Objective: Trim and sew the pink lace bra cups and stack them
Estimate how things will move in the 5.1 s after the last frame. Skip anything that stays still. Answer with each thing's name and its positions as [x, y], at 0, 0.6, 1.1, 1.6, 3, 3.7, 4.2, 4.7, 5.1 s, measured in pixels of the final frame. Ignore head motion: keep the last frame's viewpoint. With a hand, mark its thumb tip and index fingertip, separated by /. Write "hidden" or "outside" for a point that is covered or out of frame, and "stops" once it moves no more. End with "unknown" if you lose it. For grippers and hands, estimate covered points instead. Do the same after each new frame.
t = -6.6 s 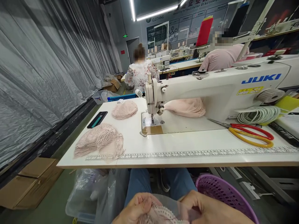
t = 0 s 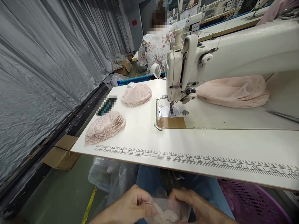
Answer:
pink lace bra cup: [165, 212] [173, 222] outside outside outside outside [168, 223] outside outside
left hand: [159, 211]/[155, 223] outside outside outside outside/[164, 223] outside outside/[163, 218] outside/[164, 223] outside
right hand: outside/[175, 216] outside outside outside outside outside outside unknown

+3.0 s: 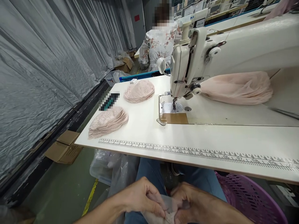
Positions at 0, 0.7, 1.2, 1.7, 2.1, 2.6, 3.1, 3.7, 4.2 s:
pink lace bra cup: [168, 213] [170, 211] [169, 210] [170, 213] [173, 214] [169, 214] [172, 216] [165, 206] [164, 208]
left hand: [169, 221]/[165, 211] outside/[170, 214] outside/[164, 207] outside/[165, 211] outside/[170, 219] [161, 213]/[161, 213] [164, 222]/[162, 215] [140, 204]/[141, 208] [140, 205]/[140, 212]
right hand: outside outside/[186, 222] [179, 223]/[185, 221] unknown

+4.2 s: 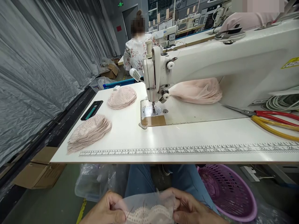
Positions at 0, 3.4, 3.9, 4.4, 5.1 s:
pink lace bra cup: [148, 212] [122, 94] [121, 95] [119, 98] [108, 98]
pink lace bra cup: [89, 130] [89, 130] [89, 130] [89, 130] [83, 131]
left hand: [123, 215]/[127, 222] [124, 82]/[124, 82] [126, 102]/[122, 89] [113, 95]/[112, 94] [94, 124]/[95, 127]

